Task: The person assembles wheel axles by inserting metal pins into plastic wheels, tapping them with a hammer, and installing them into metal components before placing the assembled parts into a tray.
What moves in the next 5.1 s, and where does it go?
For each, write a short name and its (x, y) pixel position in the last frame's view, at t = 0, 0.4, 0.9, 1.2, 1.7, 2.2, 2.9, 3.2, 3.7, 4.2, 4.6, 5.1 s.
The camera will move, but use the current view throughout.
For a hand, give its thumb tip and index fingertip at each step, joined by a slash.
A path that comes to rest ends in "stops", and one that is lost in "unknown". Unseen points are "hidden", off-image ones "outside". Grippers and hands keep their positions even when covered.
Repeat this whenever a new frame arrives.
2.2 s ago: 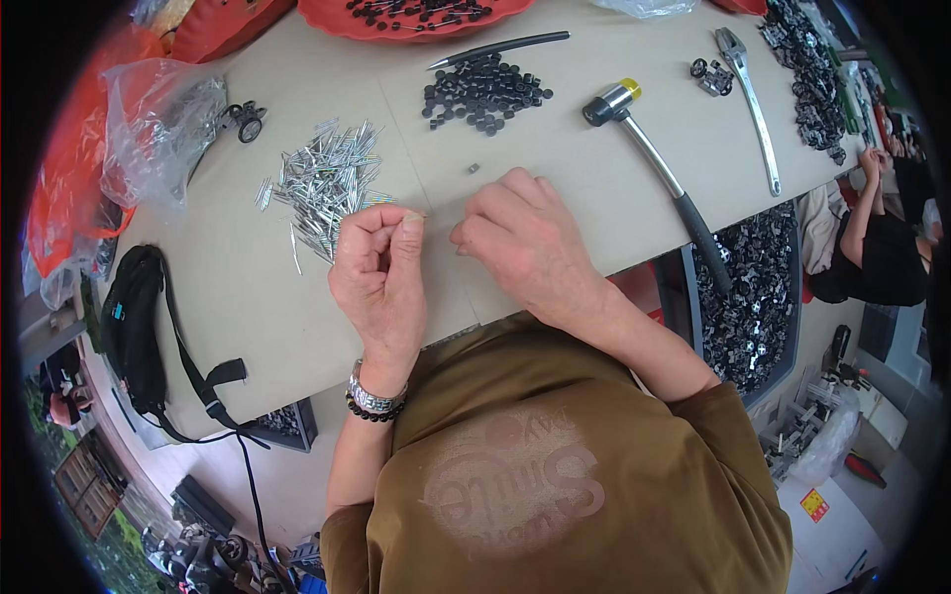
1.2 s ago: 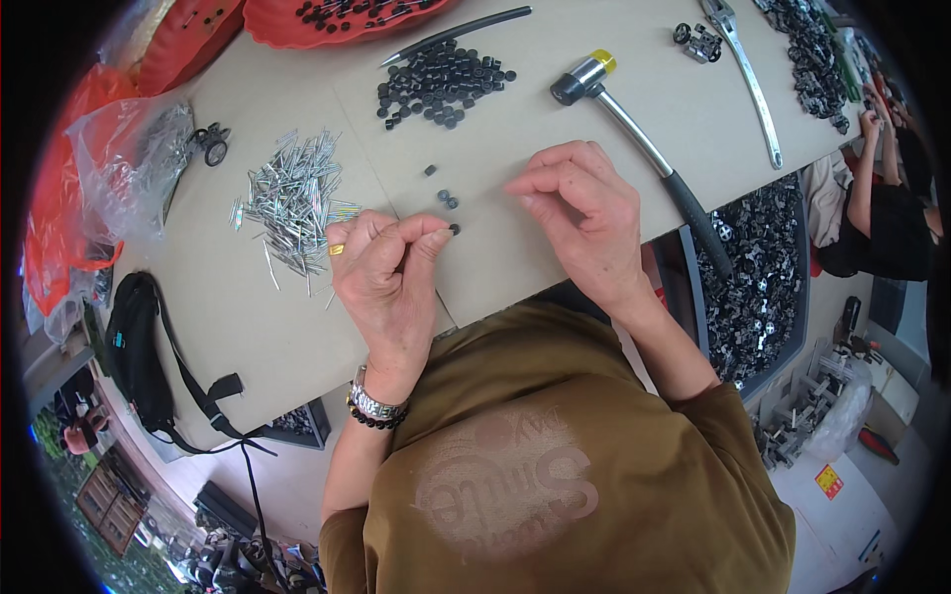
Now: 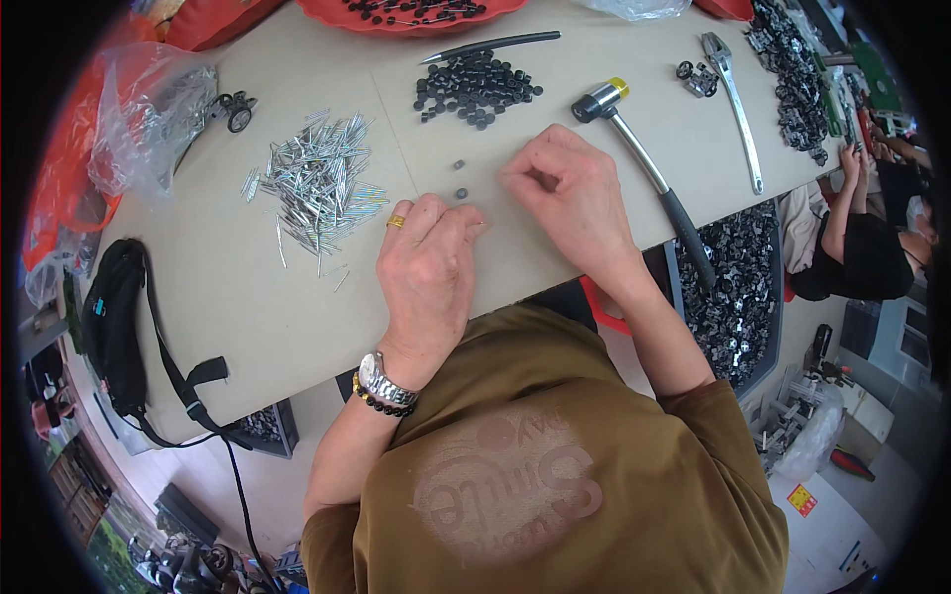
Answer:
mallet with yellow and black head: (649, 168) (649, 168) (649, 168) (649, 168) (649, 164) (578, 236) (579, 236) (647, 193) (630, 181) stops
thin metal axle pin: hidden hidden hidden hidden hidden hidden hidden (436, 216) (454, 224) (468, 237) (484, 262) (487, 263)
small black plastic wheel: hidden hidden hidden hidden hidden hidden hidden hidden (471, 235) (485, 250) (493, 278) (496, 279)
small black plastic wheel: hidden (512, 179) (499, 194) (491, 203) (477, 219) (464, 208) (468, 204) (450, 206) (437, 214) (453, 224) (473, 246) (476, 246)
left hand: (467, 225)/(469, 219) (470, 223)/(471, 217) (461, 225)/(469, 214) (462, 226)/(472, 215) (467, 225)/(466, 215) (448, 220)/(449, 209) (451, 219)/(455, 207) (455, 214)/(449, 211) (458, 219)/(457, 229) (466, 228)/(473, 234) (484, 247)/(511, 218) (488, 255)/(510, 243)
right hand: (516, 181)/(515, 178) (516, 183)/(514, 169) (490, 224)/(488, 212) (486, 227)/(492, 215) (618, 145)/(631, 108) (558, 230)/(522, 185) (556, 230)/(510, 176) (606, 161)/(600, 120) (593, 164)/(592, 126) (483, 268)/(472, 193) (485, 296)/(467, 239) (484, 311)/(472, 244)

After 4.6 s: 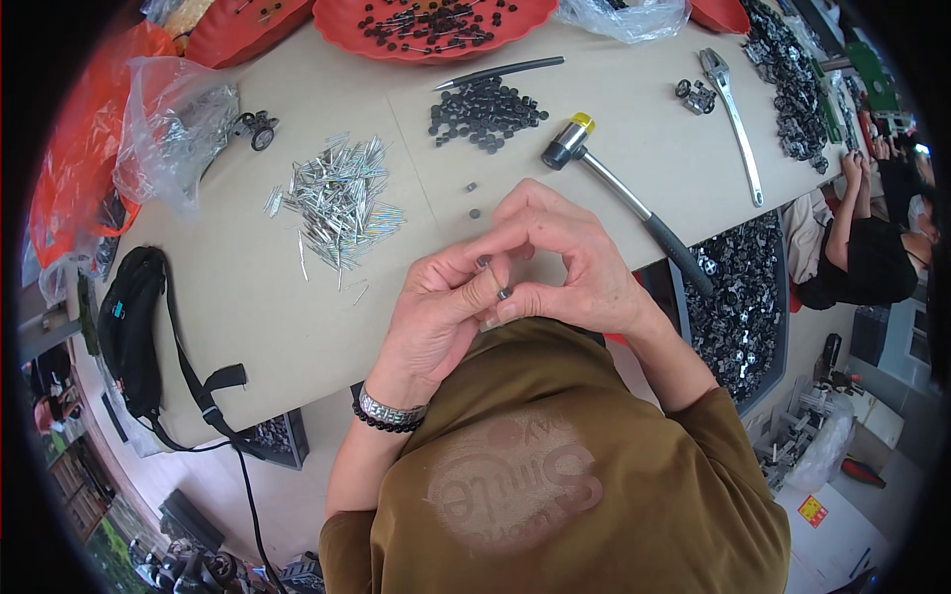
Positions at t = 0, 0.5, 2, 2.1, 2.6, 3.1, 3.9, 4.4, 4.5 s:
mallet with yellow and black head: (627, 196) (627, 196) (579, 275) (586, 280) (650, 208) (643, 195) stops
dark metal chassis with spoked wheels: (256, 129) (256, 129) (256, 129) (256, 129) (256, 129) (256, 129) (260, 133) (436, 194) (458, 213)
thin metal axle pin: (495, 278) (497, 279) hidden hidden hidden hidden hidden (497, 214) (500, 218)
small black plastic wheel: (484, 263) (487, 262) hidden hidden (483, 234) (499, 210) (528, 227) (480, 214) (490, 218)
left hand: (495, 264)/(520, 237) (498, 271)/(519, 260) (467, 249)/(466, 240) (466, 247)/(466, 237) (471, 239)/(471, 234) (512, 218)/(517, 219) (273, 130)/(259, 122) (428, 188)/(415, 168) (454, 209)/(439, 188)
right hand: (496, 310)/(479, 257) (495, 323)/(483, 261) (569, 274)/(516, 201) (571, 277)/(518, 202) (630, 177)/(619, 131) (517, 241)/(514, 206) (531, 223)/(529, 212) (509, 219)/(511, 201) (508, 224)/(510, 206)

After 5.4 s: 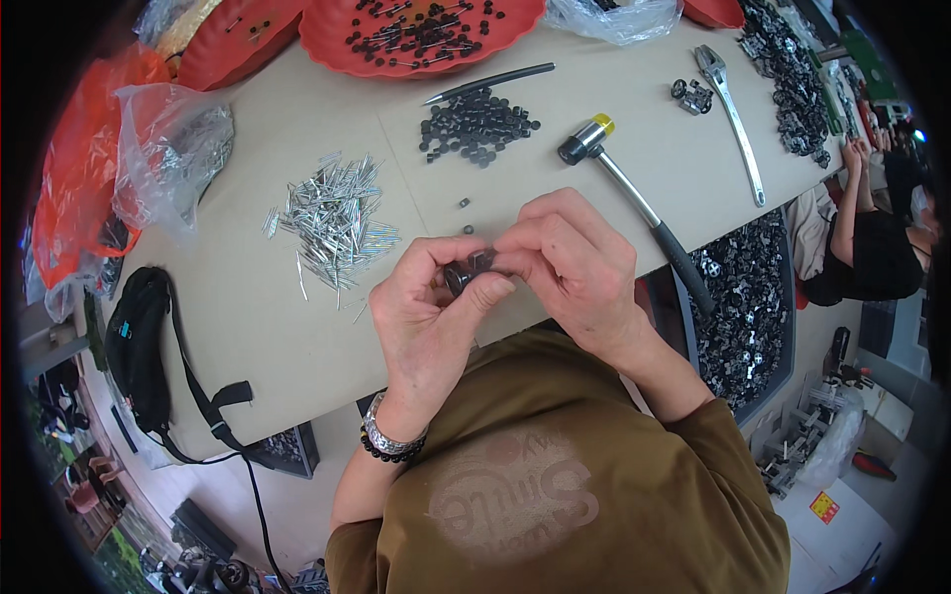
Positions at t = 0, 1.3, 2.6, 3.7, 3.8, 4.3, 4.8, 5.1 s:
dark metal chassis with spoked wheels: (468, 272) (474, 265) (288, 154) (268, 168) stops
thin metal axle pin: hidden hidden hidden (366, 310) (368, 309) (397, 311) (447, 262) (472, 244)
left hand: (506, 277)/(480, 249) (483, 270)/(469, 244) (280, 117)/(274, 113) (358, 314)/(350, 314) (357, 313)/(352, 313) (384, 309)/(387, 299) (440, 262)/(434, 259) (460, 242)/(456, 240)
right hand: (502, 256)/(513, 241) (499, 264)/(502, 245) (480, 36)/(497, 14) (555, 184)/(549, 177) (554, 192)/(548, 185) (482, 233)/(477, 223) (483, 231)/(487, 228) (539, 202)/(535, 193)

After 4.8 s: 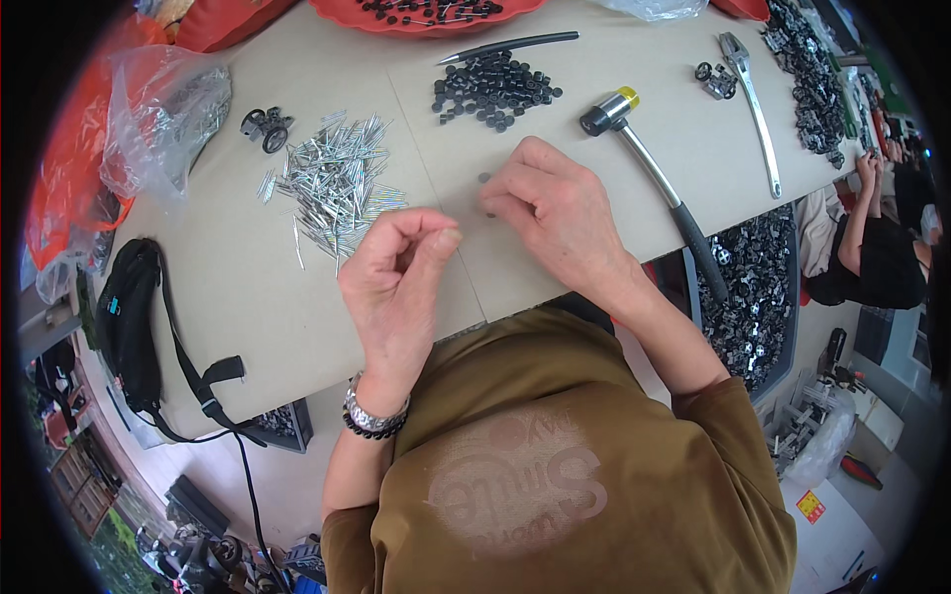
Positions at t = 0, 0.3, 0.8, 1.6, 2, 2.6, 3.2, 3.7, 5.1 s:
mallet with yellow and black head: (657, 178) (657, 178) (657, 178) (657, 178) (657, 178) (657, 178) (657, 178) (657, 178) (633, 211)
thin metal axle pin: (456, 230) (483, 212) (477, 215) hidden hidden hidden hidden hidden hidden
left hand: (449, 229)/(442, 226) (470, 210)/(466, 207) (468, 212)/(463, 214) (477, 223)/(492, 213) (485, 217)/(493, 212) (485, 212)/(487, 211) (485, 213)/(491, 209) (489, 214)/(494, 207) (471, 202)/(471, 196)
right hand: (495, 199)/(500, 196) (557, 172)/(553, 162) (573, 168)/(570, 158) (621, 162)/(623, 144) (497, 179)/(482, 164) (508, 215)/(510, 201) (505, 219)/(510, 203) (509, 215)/(515, 200) (618, 180)/(603, 140)

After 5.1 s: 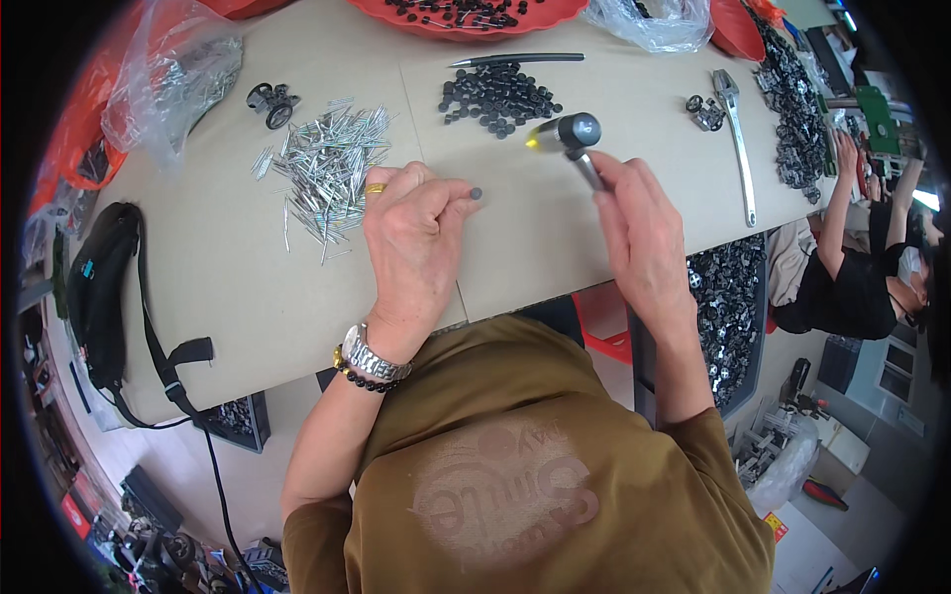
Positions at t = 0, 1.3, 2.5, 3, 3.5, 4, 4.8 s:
mallet with yellow and black head: (624, 223) (586, 243) (652, 184) stops
thin metal axle pin: hidden hidden hidden (388, 242) (386, 239) (384, 236) (390, 193)
small black plastic wheel: hidden hidden hidden (499, 151) (499, 189) stops
left hand: (463, 204)/(464, 198) (463, 201)/(452, 202) (356, 238)/(357, 221) (372, 254)/(370, 244) (398, 231)/(387, 226) (375, 197)/(377, 204) (372, 178)/(383, 182)
right hand: (606, 197)/(598, 157) (563, 243)/(526, 184) (538, 164)/(515, 125) (534, 179)/(522, 152) (515, 197)/(513, 183) (575, 194)/(569, 175) (522, 204)/(512, 190)

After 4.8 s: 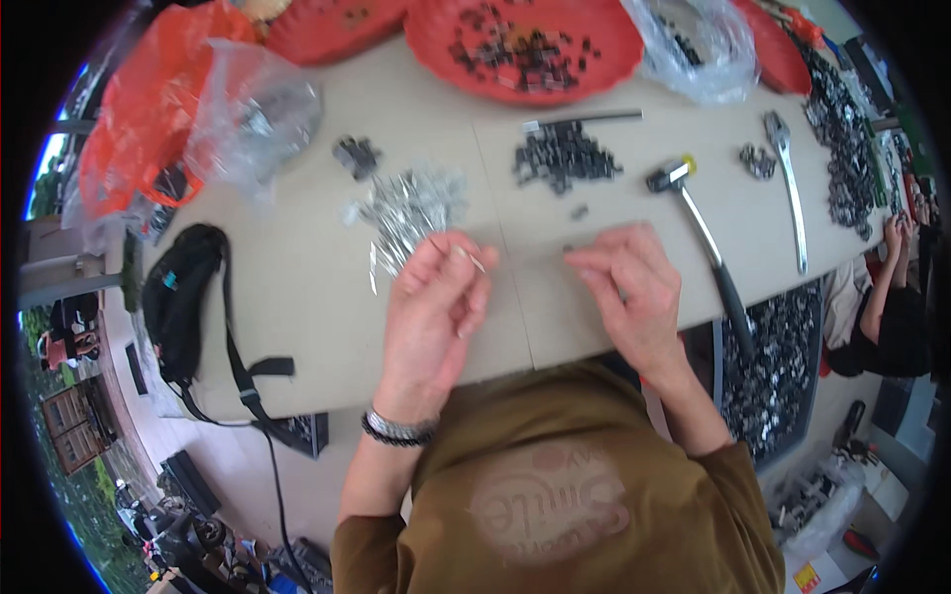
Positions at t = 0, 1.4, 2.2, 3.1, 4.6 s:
small black plastic wheel: (575, 214) (575, 214) (575, 214) (575, 214) (572, 265)
left hand: (460, 248)/(469, 251) (471, 293)/(463, 292) (534, 250)/(533, 247) (542, 255)/(537, 253) (556, 264)/(564, 258)
right hand: (588, 271)/(579, 260) (615, 275)/(607, 264) (606, 274)/(593, 254) (653, 264)/(651, 244) (583, 263)/(582, 253)

